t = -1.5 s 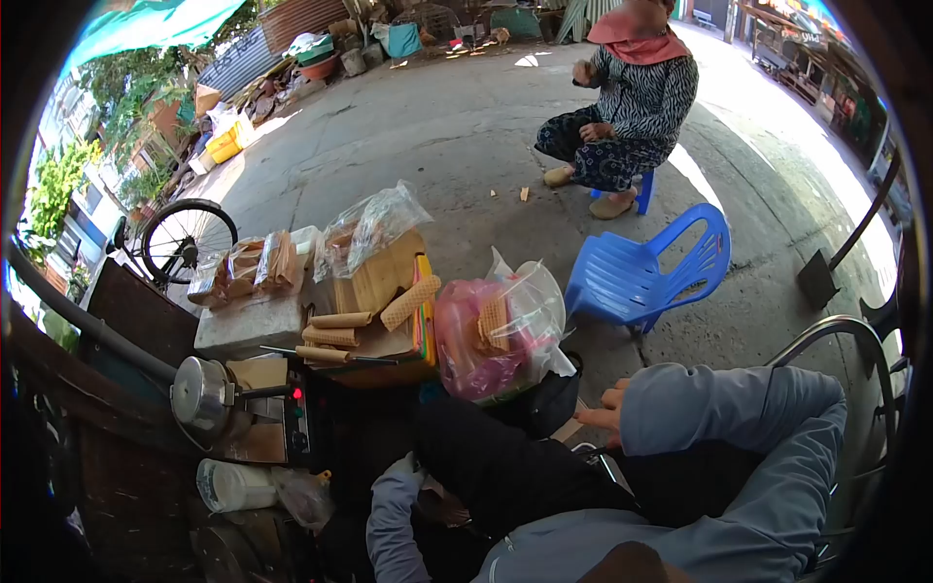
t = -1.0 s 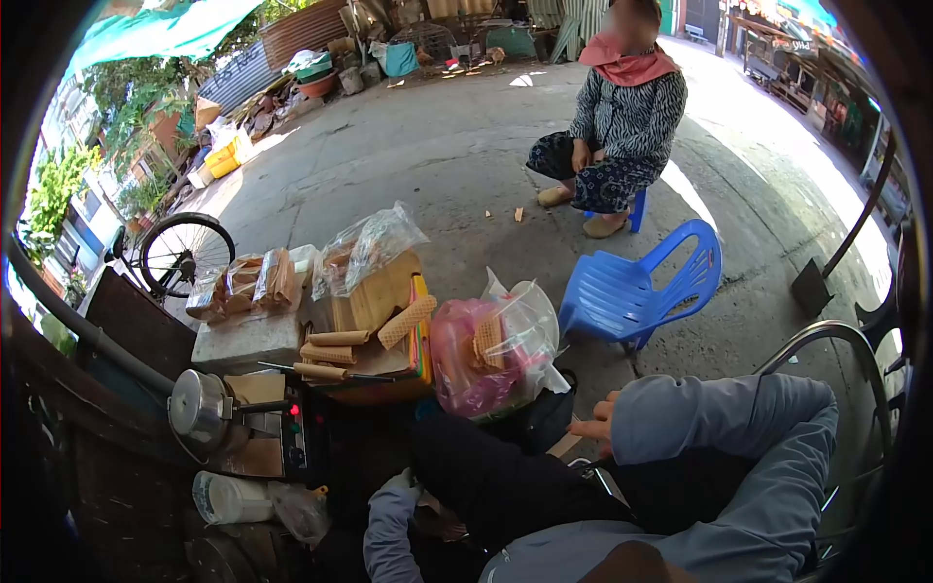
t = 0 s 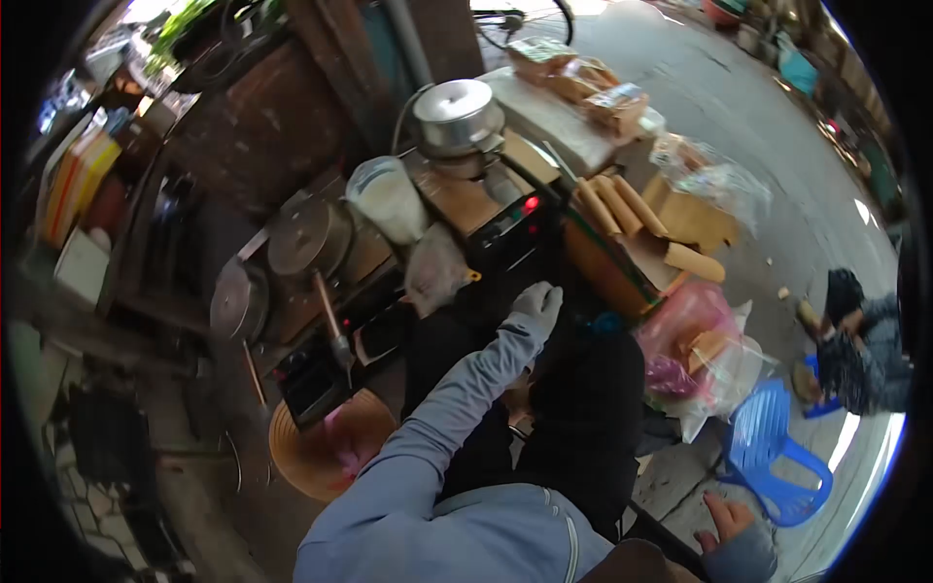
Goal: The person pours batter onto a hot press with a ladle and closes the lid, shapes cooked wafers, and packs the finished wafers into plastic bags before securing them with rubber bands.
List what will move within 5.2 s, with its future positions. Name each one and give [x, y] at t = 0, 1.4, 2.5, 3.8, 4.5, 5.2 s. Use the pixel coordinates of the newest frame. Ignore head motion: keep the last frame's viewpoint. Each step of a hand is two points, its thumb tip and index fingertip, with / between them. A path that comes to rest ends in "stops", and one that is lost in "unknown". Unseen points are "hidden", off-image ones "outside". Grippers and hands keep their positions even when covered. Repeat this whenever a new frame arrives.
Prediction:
long metal rod: [595, 208] [595, 208] [595, 208] [595, 208] [604, 215] [654, 297]
thin rolled wafer: [639, 206] [639, 206] [639, 206] [649, 183] [655, 190] [655, 190]
left hand: [559, 291]/[552, 296] [320, 309]/[329, 309] [353, 316]/[351, 308] stops
right hand: [697, 540]/[709, 497] [697, 534]/[709, 491] [622, 492]/[631, 469] [656, 188]/[664, 181] [640, 276]/[645, 271] [687, 405]/[695, 398]

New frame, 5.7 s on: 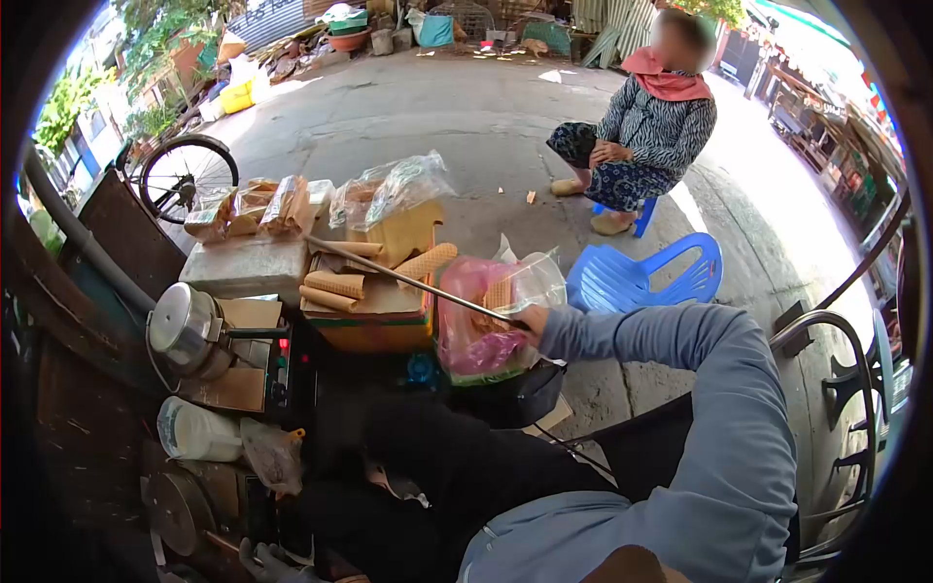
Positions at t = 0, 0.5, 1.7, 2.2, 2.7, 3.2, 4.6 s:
long metal rod: [415, 283] [249, 276] [272, 319] [262, 331] [265, 328] stops
right hand: [518, 332]/[513, 322] [355, 391]/[364, 394] [360, 399]/[374, 407] stops

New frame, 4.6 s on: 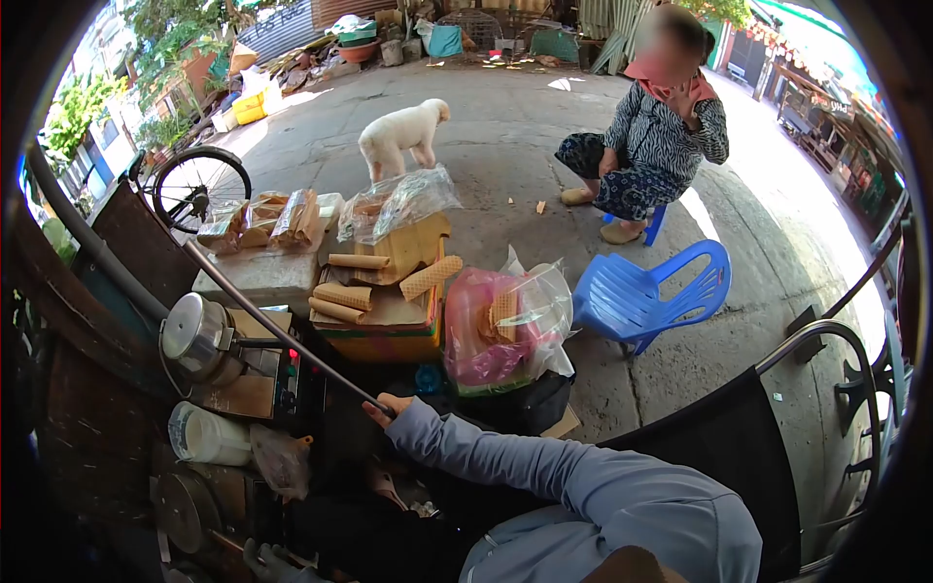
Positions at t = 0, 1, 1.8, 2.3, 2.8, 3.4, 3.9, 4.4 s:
long metal rod: [280, 335] [273, 338] [273, 337] [273, 337] [273, 336] [273, 337] [269, 351] [267, 352]

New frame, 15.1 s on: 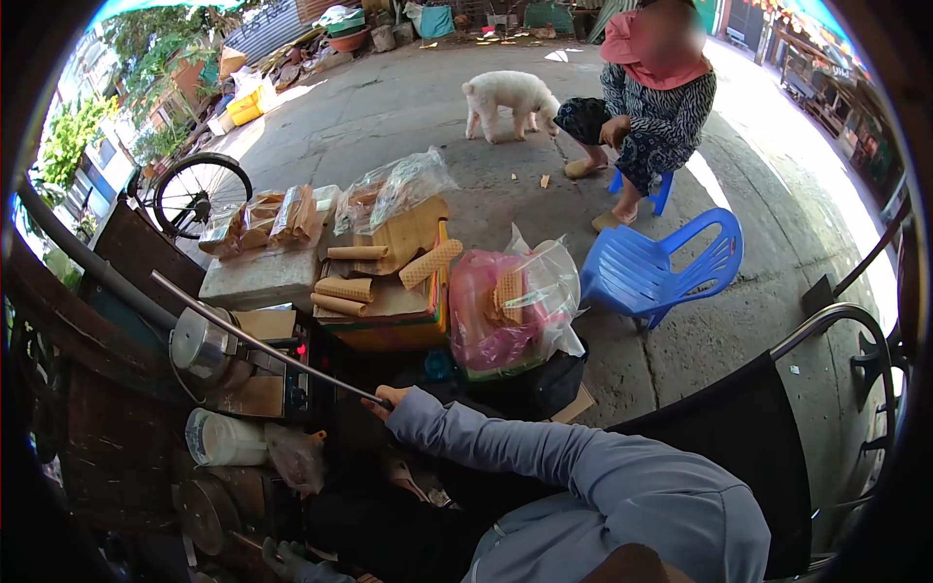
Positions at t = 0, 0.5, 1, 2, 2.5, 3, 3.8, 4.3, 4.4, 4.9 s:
long metal rod: [264, 347] [262, 349] [195, 387] [173, 436] [187, 433] [192, 414] [225, 413] [248, 392] stops
round waffle press lid with wooden handle: [204, 513] [204, 514] [169, 541] [136, 486] stops
round golden wafer: hidden hidden [185, 550] [221, 510] [214, 520] [214, 532] [189, 504] [263, 444] [263, 437] [298, 418]
left hand: [280, 551]/[266, 546] [282, 548]/[268, 545] [167, 556]/[157, 547] [199, 487]/[197, 488] [212, 488]/[202, 489] [220, 547]/[211, 544] [176, 506]/[183, 495] [253, 444]/[248, 435] [254, 438]/[248, 430] [287, 422]/[272, 411]
right hand: [367, 403]/[376, 401] [367, 402]/[377, 401] [322, 436]/[344, 445] [268, 470]/[289, 473] [282, 459]/[302, 462] [286, 443]/[306, 447] [278, 398]/[290, 393] [298, 387]/[297, 375] [299, 396]/[299, 373] [426, 264]/[422, 257]

